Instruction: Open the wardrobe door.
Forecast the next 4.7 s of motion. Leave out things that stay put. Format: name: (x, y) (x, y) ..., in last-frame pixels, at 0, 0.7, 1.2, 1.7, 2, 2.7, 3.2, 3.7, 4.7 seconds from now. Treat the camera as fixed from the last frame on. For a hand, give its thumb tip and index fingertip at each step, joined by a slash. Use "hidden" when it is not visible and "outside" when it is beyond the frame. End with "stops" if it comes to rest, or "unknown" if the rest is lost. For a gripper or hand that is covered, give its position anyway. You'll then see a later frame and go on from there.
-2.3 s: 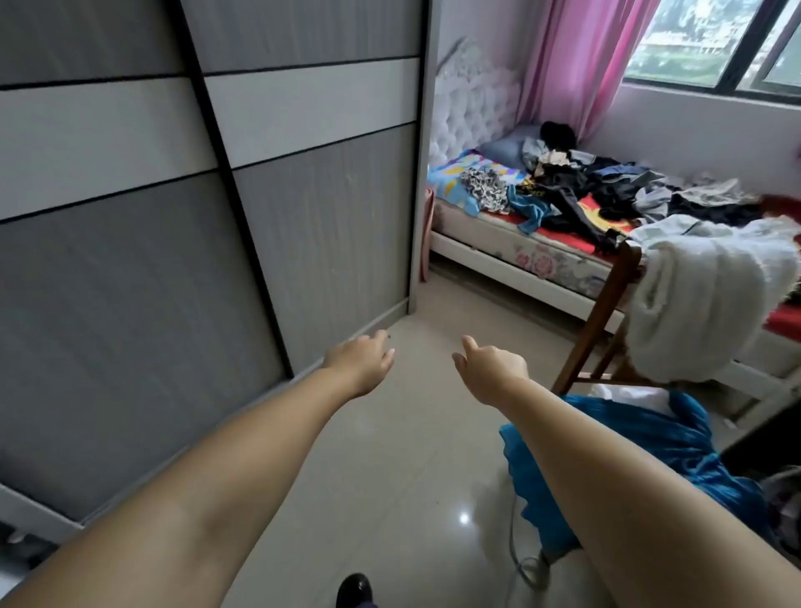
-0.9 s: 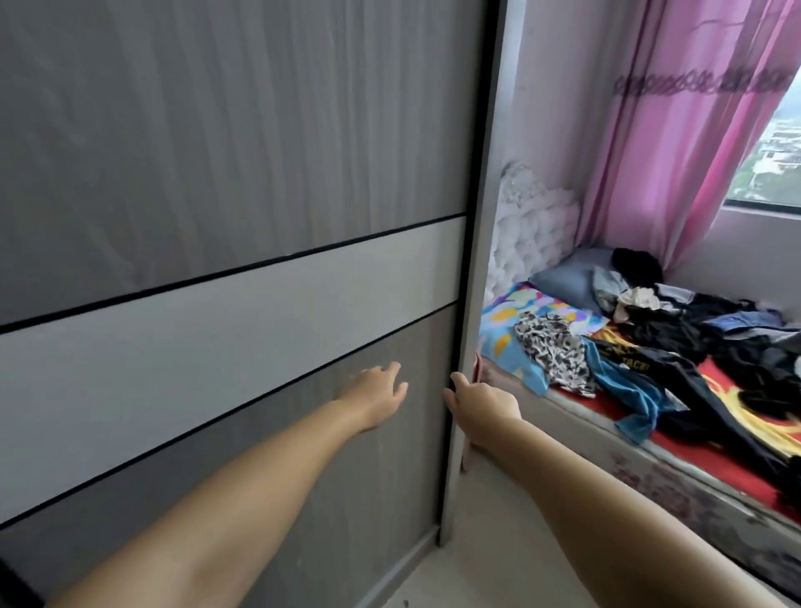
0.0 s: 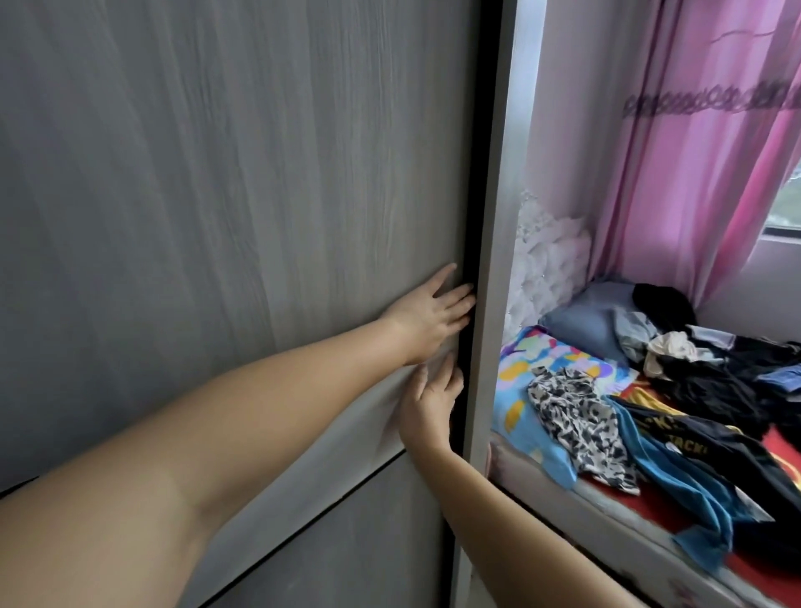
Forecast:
grey sliding wardrobe door with white stripe: (257, 295) (240, 308) (113, 360) outside outside hidden hidden hidden hidden
left hand: (449, 333)/(470, 310) (449, 339)/(474, 313) (374, 377)/(420, 332) (243, 452)/(239, 406) (46, 530)/(44, 513) outside unknown
right hand: (422, 365)/(451, 353) (434, 363)/(464, 364) (374, 408)/(413, 391) (217, 508)/(234, 474) outside/(65, 605) outside outside outside outside

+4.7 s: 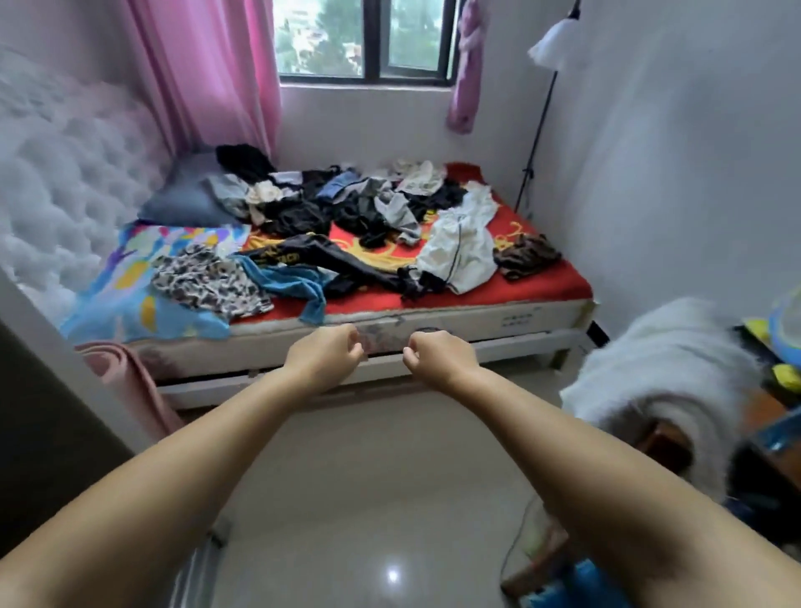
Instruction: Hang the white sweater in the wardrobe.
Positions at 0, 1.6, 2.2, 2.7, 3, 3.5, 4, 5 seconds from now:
fluffy white sweater: (670, 382) (737, 378) (675, 319) (479, 354) (290, 419) (43, 566) outside outside
left hand: (360, 340)/(358, 344) (733, 376)/(724, 371) (643, 258)/(646, 259) (425, 270)/(435, 260) (243, 309)/(266, 288) outside outside unknown
right hand: (405, 344)/(416, 353) outside (645, 301)/(638, 279) (475, 278)/(453, 312) (334, 336)/(341, 358) outside outside unknown

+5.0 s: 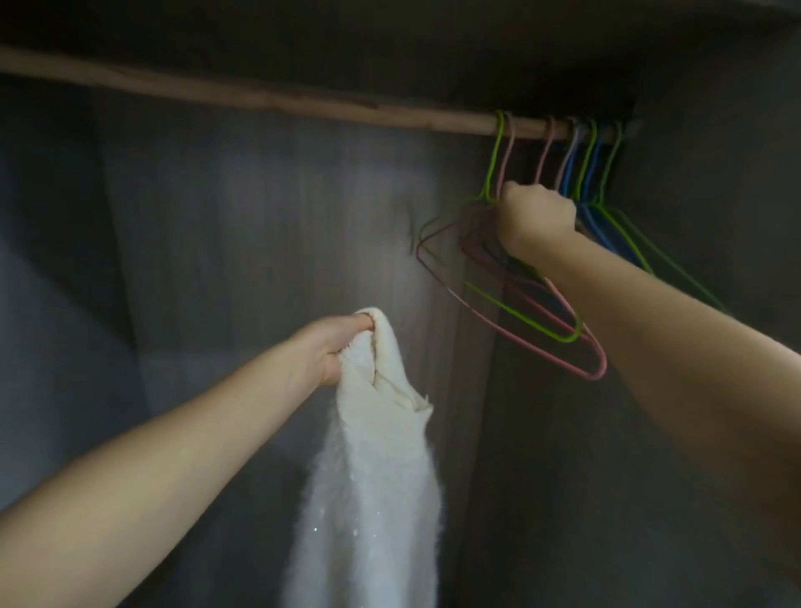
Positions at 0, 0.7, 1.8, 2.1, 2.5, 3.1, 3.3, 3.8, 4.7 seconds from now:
fluffy white sweater: (376, 495) outside outside outside outside (207, 442) (97, 416) (33, 398) outside
lime green hanger: (501, 263) (428, 358) (428, 600) outside (407, 441) (133, 246) (53, 168) outside (9, 169)
left hand: (377, 330)/(380, 341) (368, 443)/(366, 456) (350, 434)/(348, 448) (407, 446)/(371, 454) (374, 402)/(376, 399) (98, 354)/(148, 308) (20, 236)/(33, 239) outside (283, 425)/(296, 391)
right hand: (517, 213)/(513, 196) (491, 328)/(456, 349) (458, 550)/outside (466, 564)/outside (405, 428)/(403, 420) (113, 256)/(128, 268) outside/(33, 177) outside (315, 415)/(326, 382)

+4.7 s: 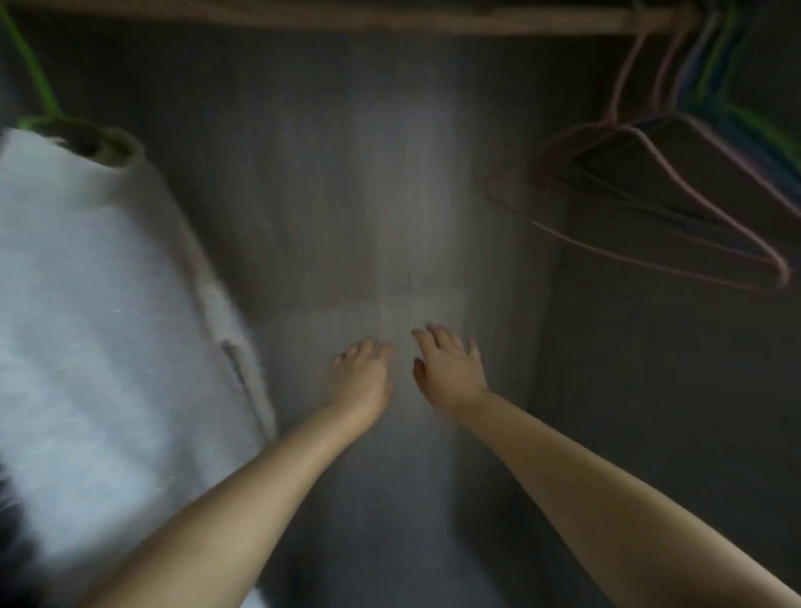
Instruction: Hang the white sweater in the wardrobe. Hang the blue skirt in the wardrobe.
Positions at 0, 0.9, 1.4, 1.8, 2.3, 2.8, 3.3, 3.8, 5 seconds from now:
left hand: (388, 372)/(389, 338) outside unknown

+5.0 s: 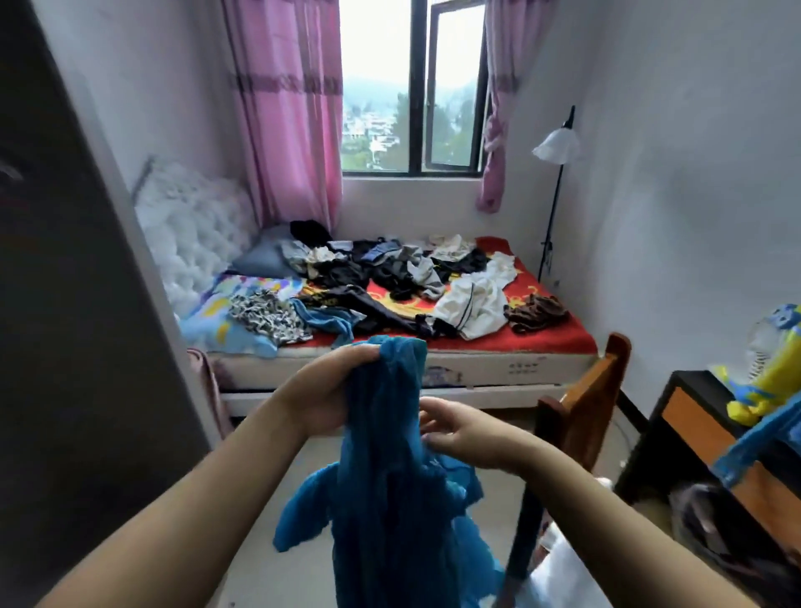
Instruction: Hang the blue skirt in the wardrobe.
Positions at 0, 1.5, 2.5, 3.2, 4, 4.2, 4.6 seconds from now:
blue skirt: (388, 495) (158, 421) outside outside outside outside outside
left hand: (382, 357)/(403, 366) outside outside outside outside outside outside
right hand: (419, 441)/(396, 417) (184, 297)/(188, 295) outside outside outside outside outside

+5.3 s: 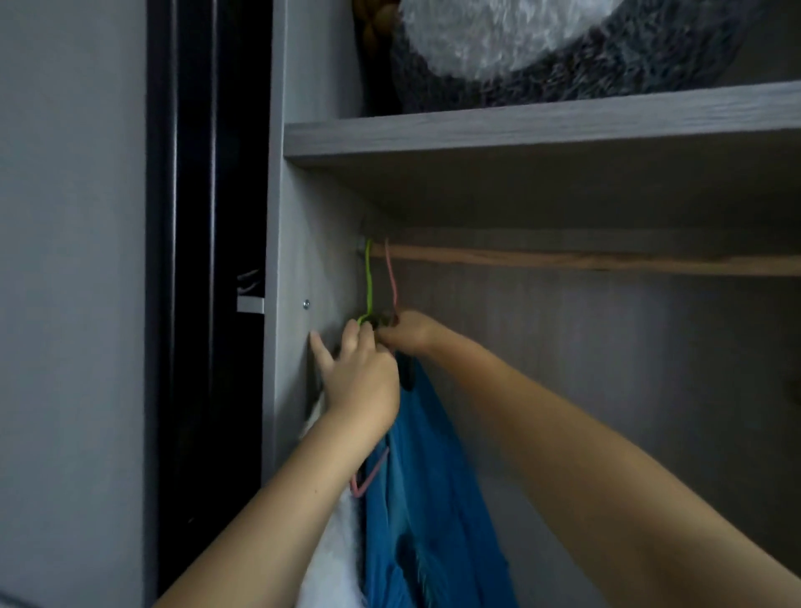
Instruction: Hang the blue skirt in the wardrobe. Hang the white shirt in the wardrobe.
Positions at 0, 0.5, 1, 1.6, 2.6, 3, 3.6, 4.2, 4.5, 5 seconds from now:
blue skirt: (432, 501) (418, 574) (418, 574) hidden hidden hidden hidden hidden hidden hidden
pink hanger: (386, 376) (376, 395) hidden hidden hidden hidden hidden hidden hidden hidden
left hand: (376, 366)/(380, 334) (461, 413)/(464, 368) outside unknown
right hand: (374, 331)/(382, 341) (470, 374)/(482, 357) outside unknown

